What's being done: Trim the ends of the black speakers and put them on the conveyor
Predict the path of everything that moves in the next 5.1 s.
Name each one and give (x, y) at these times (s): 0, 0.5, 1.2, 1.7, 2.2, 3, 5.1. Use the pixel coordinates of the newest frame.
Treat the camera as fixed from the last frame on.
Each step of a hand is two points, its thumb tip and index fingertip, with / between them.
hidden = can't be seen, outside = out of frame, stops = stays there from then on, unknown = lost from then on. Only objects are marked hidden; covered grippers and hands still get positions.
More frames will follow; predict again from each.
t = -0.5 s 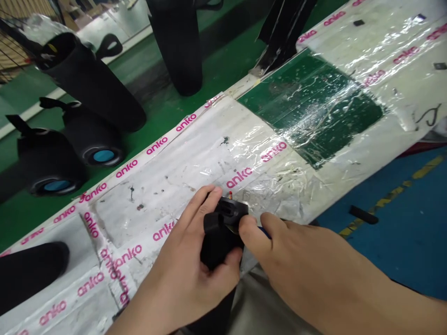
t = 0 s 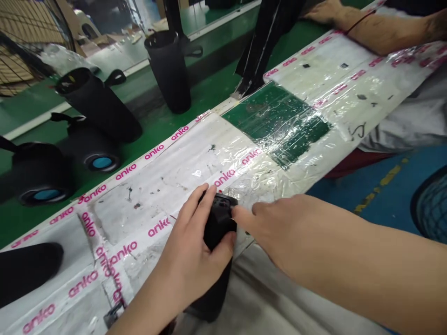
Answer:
blue utility knife: (266, 218) (297, 216) (282, 220) (251, 211) (238, 205) (235, 203) (306, 197)
black cylindrical speaker: (215, 256) (209, 254) (200, 218) (218, 213) (217, 209) (216, 205) (203, 215)
left hand: (224, 227)/(215, 186) (207, 228)/(183, 187) (204, 235)/(193, 194) (213, 227)/(207, 181) (211, 229)/(204, 180) (212, 233)/(206, 176) (206, 216)/(192, 177)
right hand: (277, 238)/(257, 230) (277, 219)/(268, 199) (272, 190)/(257, 199) (261, 212)/(245, 204) (251, 207)/(235, 199) (248, 203)/(233, 197) (300, 196)/(289, 203)

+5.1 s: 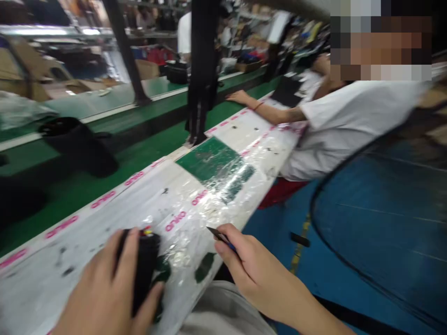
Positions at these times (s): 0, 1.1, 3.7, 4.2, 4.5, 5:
blue utility knife: (225, 240) (200, 261) hidden (202, 241) stops
black cylindrical speaker: (143, 274) (139, 281) (25, 205) stops
black cylindrical speaker: (17, 200) (17, 200) (99, 290) (125, 289) (138, 276) (145, 263)
left hand: (149, 274)/(136, 231) (122, 275)/(138, 237) (93, 275)/(95, 232) (157, 262)/(139, 226) (162, 264)/(152, 233) (158, 267)/(146, 223)
right hand: (220, 240)/(215, 248) (193, 260)/(186, 263) unknown

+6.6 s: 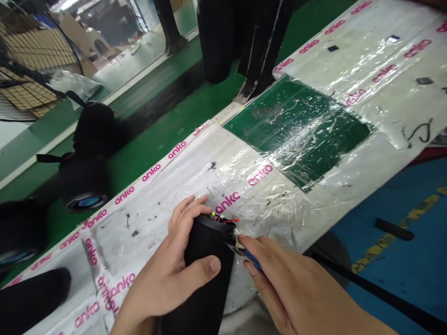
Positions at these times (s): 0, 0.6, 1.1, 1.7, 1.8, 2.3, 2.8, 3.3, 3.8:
blue utility knife: (250, 258) (239, 251) (239, 255) (233, 249) (233, 248) (238, 247) (261, 256) (290, 269) (288, 273)
black cylindrical speaker: (203, 274) (206, 267) (206, 260) (204, 259) (204, 258) (199, 274) (199, 290) (226, 292) (234, 290)
left hand: (219, 255)/(214, 214) (217, 253)/(219, 218) (225, 269)/(215, 217) (223, 271)/(214, 216) (222, 270)/(213, 216) (224, 271)/(215, 220) (222, 279)/(211, 225) (235, 296)/(215, 222) (248, 296)/(219, 228)
right hand: (255, 263)/(237, 242) (268, 267)/(239, 241) (272, 273)/(238, 243) (269, 268)/(238, 240) (268, 268)/(237, 239) (266, 260)/(239, 248) unknown

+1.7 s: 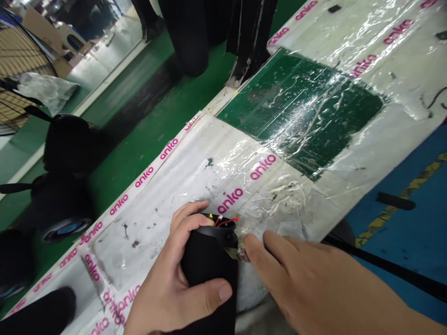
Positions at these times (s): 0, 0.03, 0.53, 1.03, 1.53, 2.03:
blue utility knife: (241, 254) (240, 253) (245, 249) (271, 258) (306, 271) (305, 278)
black cylindrical speaker: (210, 274) (209, 274) (205, 295) (207, 314) (238, 303) (246, 302)
left hand: (232, 285)/(215, 223) (231, 284)/(215, 223) (233, 287)/(218, 227) (232, 296)/(213, 234) (249, 311)/(218, 226) (263, 310)/(223, 233)
right hand: (282, 271)/(245, 244) (281, 270)/(244, 243) (277, 261)/(247, 251) unknown

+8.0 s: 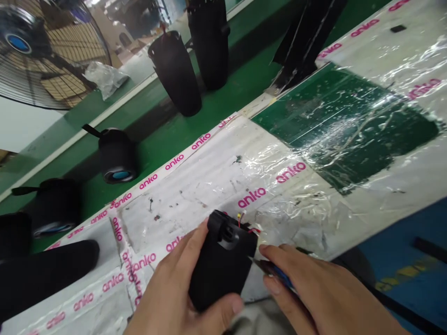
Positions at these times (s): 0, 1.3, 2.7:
black cylindrical speaker: (218, 265) (228, 273) (233, 288)
left hand: (224, 283)/(205, 220) (244, 299)/(218, 223) (240, 281)/(209, 220)

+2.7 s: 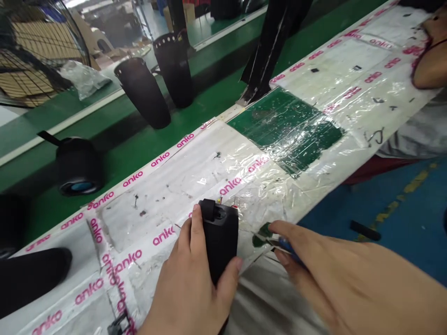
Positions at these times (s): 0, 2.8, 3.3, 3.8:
black cylindrical speaker: (219, 247) (118, 129) stops
black cylindrical speaker: (143, 93) (114, 86) (176, 194) (214, 239)
left hand: (225, 253)/(196, 207) (120, 97)/(108, 89) (145, 178)/(125, 149) (240, 245)/(212, 189)

